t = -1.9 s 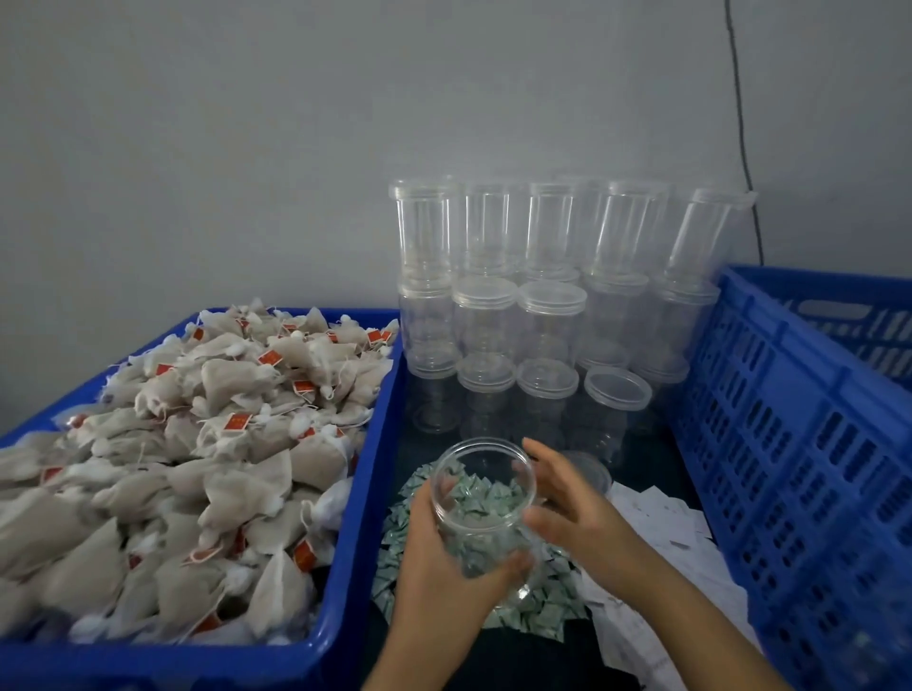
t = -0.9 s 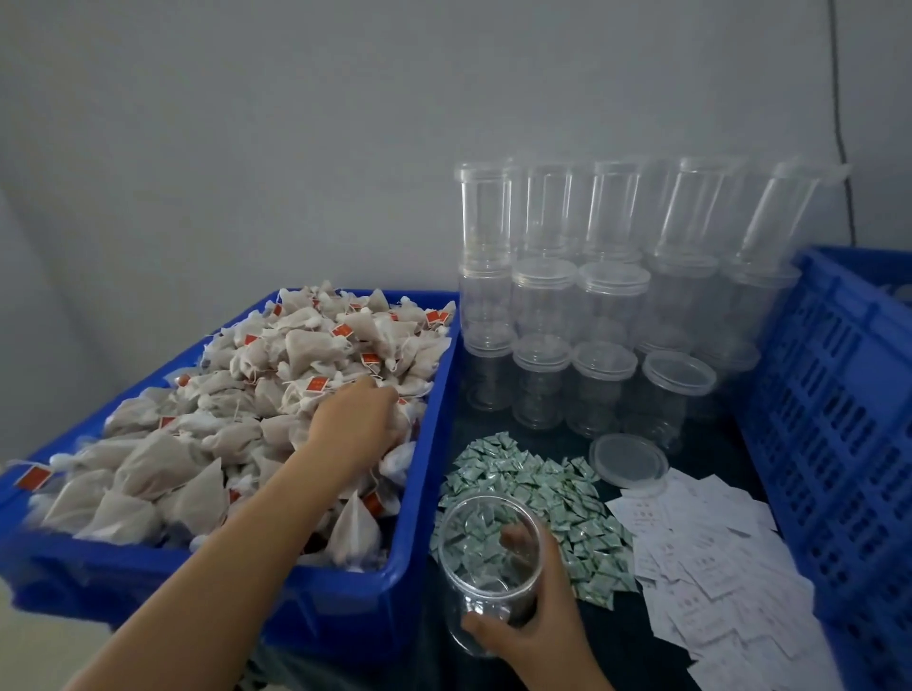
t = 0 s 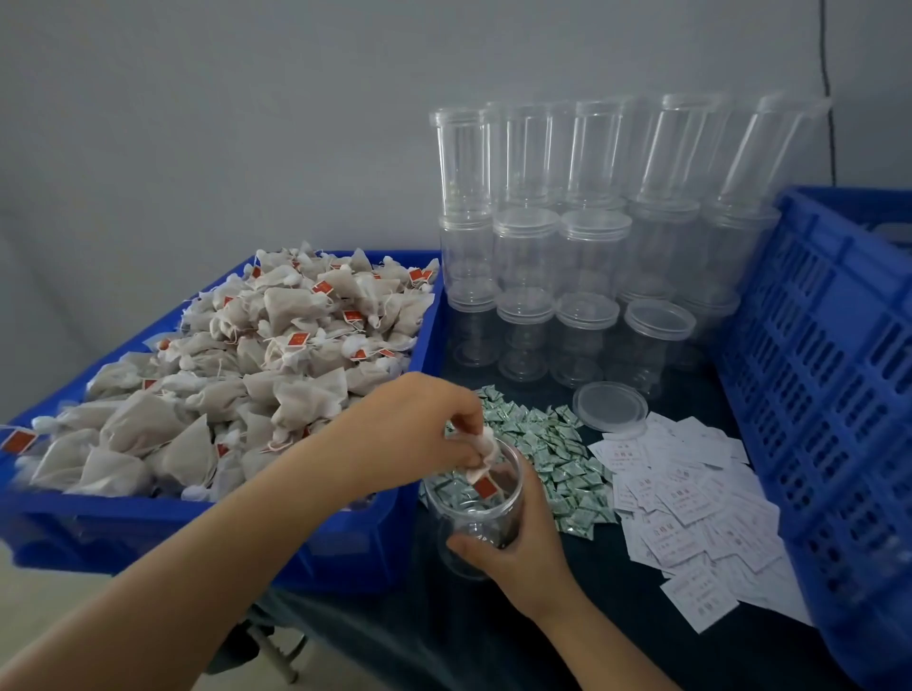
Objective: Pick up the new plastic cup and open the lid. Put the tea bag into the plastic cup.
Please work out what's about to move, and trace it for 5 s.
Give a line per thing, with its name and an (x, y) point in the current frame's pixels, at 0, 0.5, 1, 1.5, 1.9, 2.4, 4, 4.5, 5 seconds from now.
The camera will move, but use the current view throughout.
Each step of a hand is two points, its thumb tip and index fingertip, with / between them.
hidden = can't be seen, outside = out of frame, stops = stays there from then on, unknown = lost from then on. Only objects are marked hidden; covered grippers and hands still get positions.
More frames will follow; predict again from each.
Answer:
pyramid tea bag with red tag: (477, 459) (487, 530) (487, 529) (487, 528) (489, 527) (487, 525) hidden hidden hidden
pyramid tea bag with red tag: hidden hidden hidden hidden (386, 407) (379, 377) (487, 523) (481, 526) (474, 529)
left hand: (488, 449)/(482, 437) (494, 509)/(481, 513) (492, 530)/(487, 534) (426, 361)/(446, 356) (387, 420)/(401, 379) (378, 359)/(382, 356) (492, 519)/(493, 512) unknown

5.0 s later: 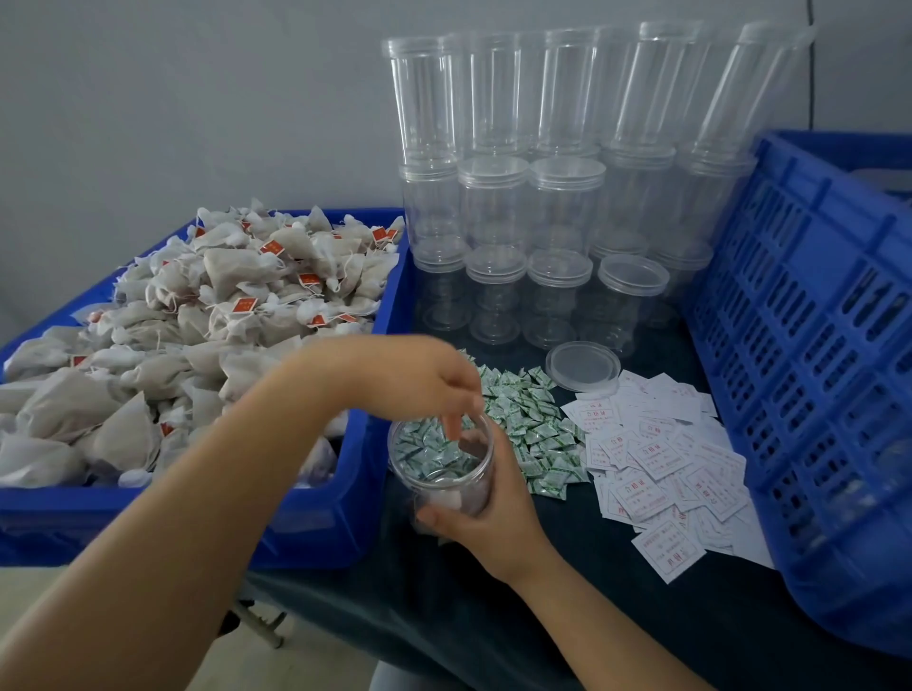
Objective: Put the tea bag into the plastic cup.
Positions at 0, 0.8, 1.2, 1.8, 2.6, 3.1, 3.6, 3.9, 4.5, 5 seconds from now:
pyramid tea bag with red tag: hidden hidden (354, 342) (360, 296) (466, 430) hidden hidden hidden (446, 470) (447, 470)
left hand: (486, 403)/(483, 421) (346, 364)/(354, 340) (357, 359)/(348, 336) (392, 303)/(363, 273) (486, 418)/(481, 395) (463, 438)/(465, 447) (452, 461)/(460, 441) (453, 462)/(461, 439) (402, 329)/(417, 309) (352, 373)/(362, 342)

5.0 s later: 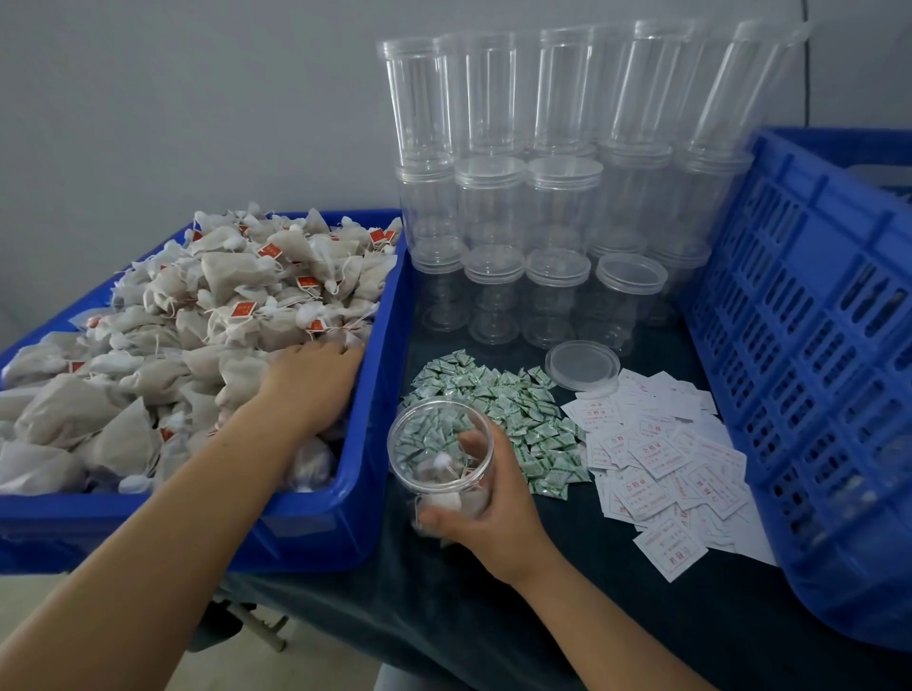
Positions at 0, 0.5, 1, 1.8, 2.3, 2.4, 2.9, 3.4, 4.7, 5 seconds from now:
clear plastic jar without lid: (443, 466) (443, 466) (443, 467) (444, 466) (442, 467) (442, 467) (443, 468) (448, 479) stops
pyramid tea bag with red tag: hidden hidden (345, 344) (346, 316) (335, 301) (334, 310) (449, 365) (451, 430) hidden hidden
left hand: (352, 375)/(362, 345) (347, 356)/(359, 345) (321, 371)/(326, 361) (322, 287)/(321, 298) (316, 259)/(319, 254) (329, 250)/(321, 237) (468, 361)/(476, 315) (446, 395)/(468, 386) (467, 458)/(468, 452) (459, 477)/(467, 479)

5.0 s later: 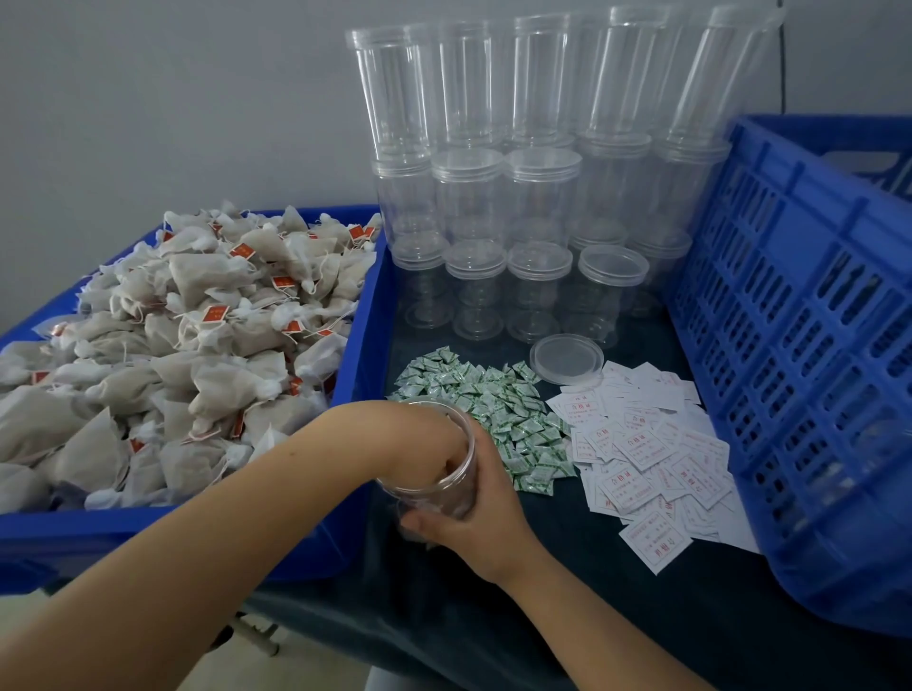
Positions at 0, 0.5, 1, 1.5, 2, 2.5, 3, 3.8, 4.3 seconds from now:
clear plastic jar without lid: (432, 487) (424, 468) (425, 469) (426, 470) (426, 474) (439, 490) (435, 491) (431, 483) (512, 492)
pyramid tea bag with red tag: hidden hidden (321, 365) (318, 350) (426, 383) (446, 480) (442, 500) (431, 477) (518, 485)
left hand: (443, 478)/(451, 479) (322, 345)/(339, 313) (313, 374)/(314, 369) (321, 299)/(306, 322) (439, 395)/(432, 380) (453, 449)/(458, 464) (451, 460)/(451, 460) (458, 449)/(474, 450) (459, 417)/(474, 392)
right hand: (392, 521)/(438, 407) (395, 528)/(434, 415) (394, 532)/(437, 418) (395, 532)/(437, 418) (395, 527)/(439, 412) (396, 518)/(439, 411) (395, 521)/(437, 410) (398, 522)/(439, 416) (488, 530)/(518, 430)

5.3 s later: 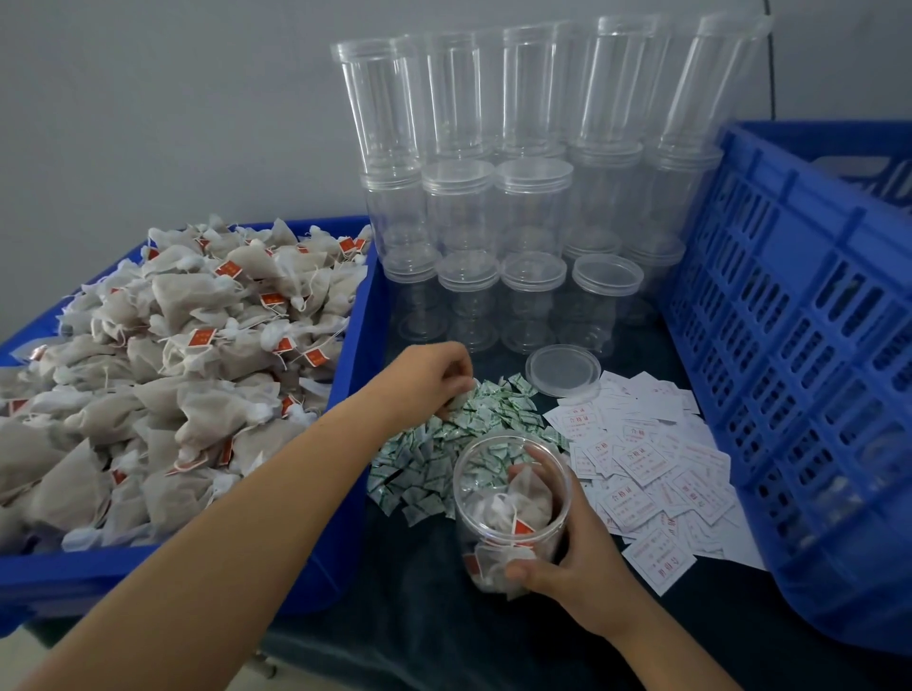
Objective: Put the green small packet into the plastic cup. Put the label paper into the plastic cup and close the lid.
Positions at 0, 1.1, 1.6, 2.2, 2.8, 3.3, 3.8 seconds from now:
clear plastic jar without lid: (509, 514) (510, 512) (587, 541) (580, 543) (591, 515) (593, 520) (589, 524)
pyramid tea bag with red tag: (514, 507) (516, 505) (594, 537) (588, 538) (601, 507) (601, 530) hidden
white label paper with red print: hidden hidden (620, 447) (616, 434) (589, 396) (607, 492) (590, 514)
left hand: (473, 377)/(466, 382) (565, 383)/(554, 393) (610, 464)/(603, 432) (591, 431)/(580, 428) (581, 394)/(580, 392) (607, 476)/(594, 469) (598, 486)/(570, 470)
right hand: (491, 567)/(514, 449) (487, 565)/(516, 440) (557, 574)/(589, 460) (552, 591)/(582, 472) (575, 557)/(587, 448) (576, 570)/(607, 435) (572, 574)/(596, 437)

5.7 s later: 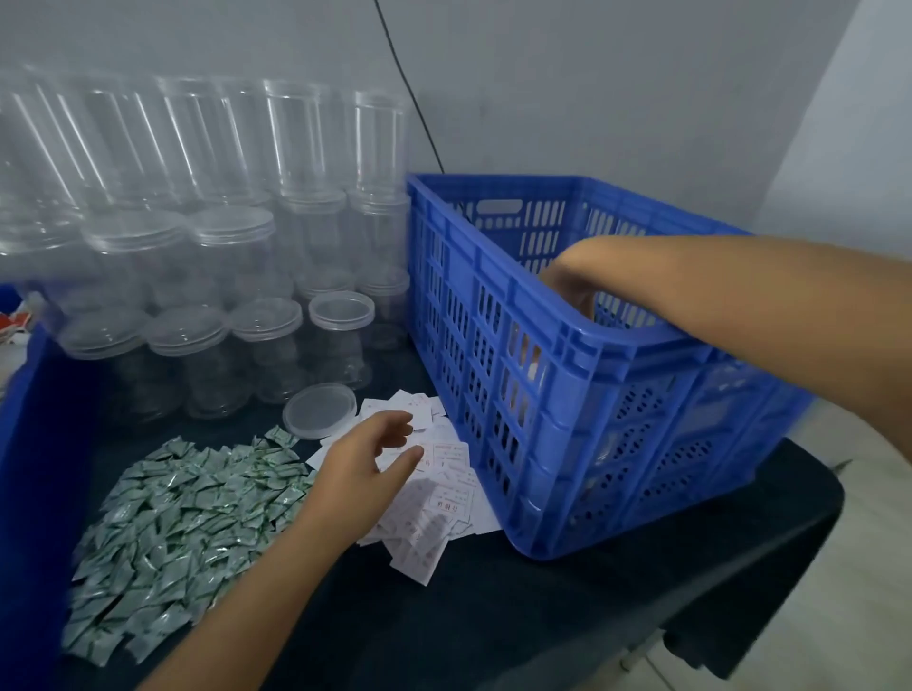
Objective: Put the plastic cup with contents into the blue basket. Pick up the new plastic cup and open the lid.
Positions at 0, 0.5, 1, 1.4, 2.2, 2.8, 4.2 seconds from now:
clear plastic jar with lid: (343, 341) (343, 341) (343, 341) (343, 341) (336, 313) (254, 459) (251, 482)
left hand: (417, 446)/(414, 413) (408, 460)/(409, 438) (394, 473)/(395, 449) (343, 452)/(344, 430) (275, 438)/(272, 413) (273, 496)/(265, 427) (245, 491)/(286, 464)

